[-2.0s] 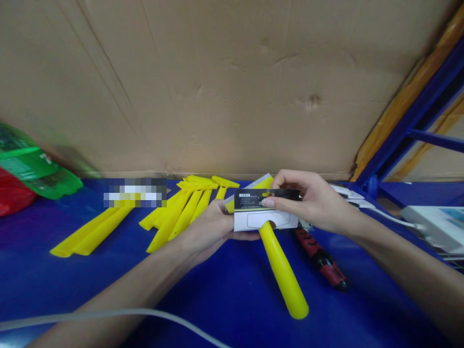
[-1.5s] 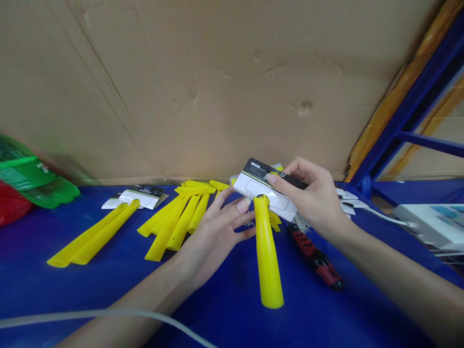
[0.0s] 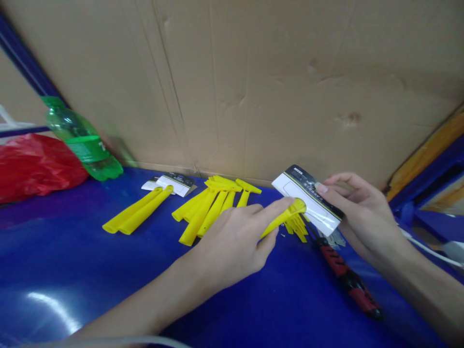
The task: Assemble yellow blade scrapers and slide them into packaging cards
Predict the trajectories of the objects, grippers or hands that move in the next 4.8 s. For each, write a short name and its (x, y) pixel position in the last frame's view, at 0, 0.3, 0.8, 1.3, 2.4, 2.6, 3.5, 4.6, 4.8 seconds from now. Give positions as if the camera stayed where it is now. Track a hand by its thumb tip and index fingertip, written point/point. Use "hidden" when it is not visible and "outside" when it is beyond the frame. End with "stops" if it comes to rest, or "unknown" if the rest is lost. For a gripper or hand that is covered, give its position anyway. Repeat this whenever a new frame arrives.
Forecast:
yellow scraper in packaging card: (286, 213) (260, 196) (161, 191) (157, 193) (170, 204) stops
yellow scraper handle: hidden hidden hidden hidden (242, 197) (257, 200) (262, 222) (262, 224) (263, 226)
left hand: (278, 227)/(292, 198) (254, 212)/(273, 186) (165, 210)/(204, 188) (168, 204)/(191, 195) (244, 203)/(248, 192) (256, 206)/(263, 189) (272, 223)/(279, 208) stops
right hand: (312, 184)/(324, 184) (284, 185)/(296, 179) (210, 176)/(215, 176) (217, 196)/(221, 198) (302, 200)/(299, 204) (310, 175)/(304, 183) (340, 211)/(330, 209) (340, 236)/(337, 236) (346, 242)/(337, 237)

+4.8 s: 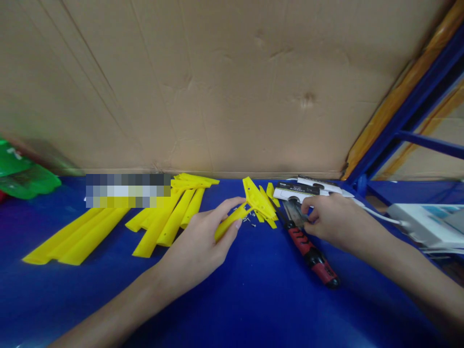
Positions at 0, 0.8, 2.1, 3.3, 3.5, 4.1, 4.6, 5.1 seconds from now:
yellow scraper handle: (229, 221) (226, 219) (230, 229) (236, 231) (236, 233) (238, 235) (237, 237) (237, 240)
metal scraper blade: hidden (288, 209) (272, 210) (276, 223) (276, 224) (279, 230) (277, 229) (276, 232)
left hand: (240, 219)/(246, 202) (239, 215)/(239, 196) (244, 230)/(249, 194) (220, 236)/(273, 234) (218, 238)/(275, 237) (227, 240)/(272, 243) (221, 241)/(271, 242) (226, 244)/(271, 244)
right hand: (313, 222)/(306, 219) (307, 222)/(306, 228) (267, 222)/(275, 218) (267, 238)/(276, 230) (268, 240)/(278, 231) (265, 227)/(278, 224) (264, 232)/(275, 225) (261, 235)/(278, 227)

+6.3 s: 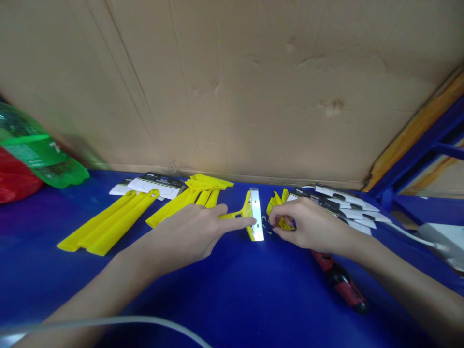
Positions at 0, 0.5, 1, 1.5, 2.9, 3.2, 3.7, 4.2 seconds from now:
yellow scraper handle: (223, 217) (224, 219) (228, 221) (232, 223) (233, 222) (236, 222) stops
metal scraper blade: (257, 215) (257, 216) (261, 220) (265, 221) (266, 216) (270, 222) (270, 232) (273, 234)
yellow blade clamp plate: hidden hidden hidden (285, 208) (279, 206) (277, 208) (275, 215) (274, 216)
left hand: (217, 225)/(253, 221) (217, 226)/(253, 223) (219, 229)/(255, 227) (222, 231)/(261, 227) (222, 228)/(262, 223) (224, 229)/(267, 225) stops
right hand: (278, 226)/(274, 229) (286, 213)/(277, 210) (292, 210)/(280, 208) (294, 211)/(280, 206) (275, 218)/(284, 213) (274, 216)/(276, 204) (269, 226)/(278, 210) (263, 229)/(276, 226)

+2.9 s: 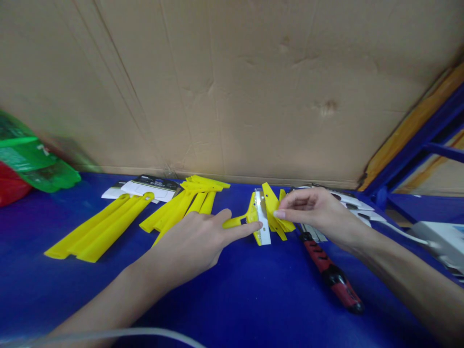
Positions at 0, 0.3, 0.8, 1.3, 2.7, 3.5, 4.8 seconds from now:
metal scraper blade: (262, 217) (266, 224) (266, 234) (269, 236) (279, 220) stops
yellow blade clamp plate: (274, 208) (273, 209) (270, 216) (269, 217) (270, 221) stops
right hand: (271, 219)/(279, 214) (270, 218)/(271, 205) (265, 228)/(273, 211) (258, 232)/(272, 228) (263, 226)/(270, 228) (262, 225)/(277, 227) (262, 225)/(276, 229)

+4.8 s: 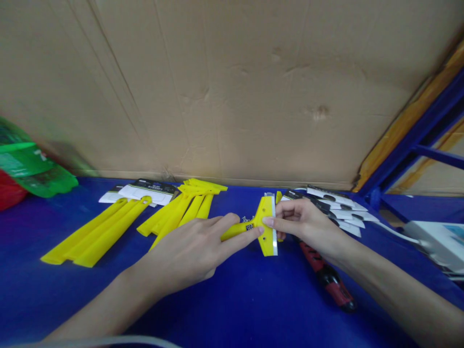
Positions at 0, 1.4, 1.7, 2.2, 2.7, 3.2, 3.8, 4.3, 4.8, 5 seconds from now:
yellow scraper handle: (233, 230) (214, 215) (219, 224) (227, 230) (225, 226) (208, 207) (208, 208) (220, 222) stops
metal scraper blade: (275, 224) (249, 210) (254, 222) (268, 231) (265, 226) (242, 203) (241, 203) (256, 217) stops
yellow blade clamp plate: (265, 225) (242, 211) (246, 222) (259, 230) (256, 225) (235, 204) (234, 205) (248, 221) (251, 218) (249, 217)
small silver screw: hidden (256, 224) (262, 221) (257, 215) (253, 210) (233, 193) (233, 194) (247, 207) (249, 204) (246, 203)
small silver screw: hidden hidden hidden hidden hidden hidden (249, 237) (255, 227) (250, 229) (252, 230)
left hand: (214, 237)/(259, 230) (205, 224)/(237, 216) (208, 233)/(243, 227) (217, 240)/(253, 234) (215, 236)/(252, 229) (200, 218)/(231, 208) (198, 219)/(229, 209) (214, 231)/(245, 225) (215, 231)/(247, 221) (215, 229)/(246, 218)
right hand: (257, 227)/(271, 231) (267, 227)/(258, 232) (267, 218)/(269, 223) (267, 217)/(268, 230) (273, 220)/(264, 226) (265, 227)/(261, 233) (259, 237)/(254, 244) (262, 223)/(271, 233) (259, 229)/(278, 248) (269, 241)/(268, 256)

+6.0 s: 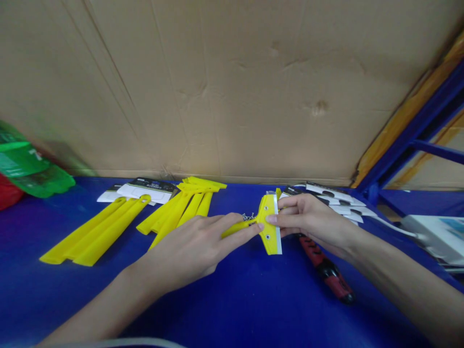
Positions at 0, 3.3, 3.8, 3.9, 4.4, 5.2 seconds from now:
yellow scraper handle: (235, 228) (240, 220) (243, 231) (242, 233) (244, 239) (241, 236)
metal scraper blade: (278, 223) (297, 212) (291, 224) (290, 226) (286, 232) (281, 229)
yellow blade clamp plate: (268, 224) (287, 211) (281, 225) (280, 226) (276, 231) (272, 228)
small silver screw: (267, 208) (285, 196) (276, 208) (275, 209) hidden hidden
small silver screw: (268, 237) (288, 225) (281, 237) (280, 239) hidden hidden
left hand: (220, 233)/(259, 229) (194, 205)/(198, 196) (230, 242)/(268, 237) (220, 241)/(271, 243) (213, 243)/(271, 250) (212, 242)/(263, 246)
right hand: (262, 227)/(265, 219) (275, 210)/(276, 207) (270, 226)/(272, 219) (269, 228)/(270, 221) (266, 237)/(269, 228) (261, 233)/(262, 225)

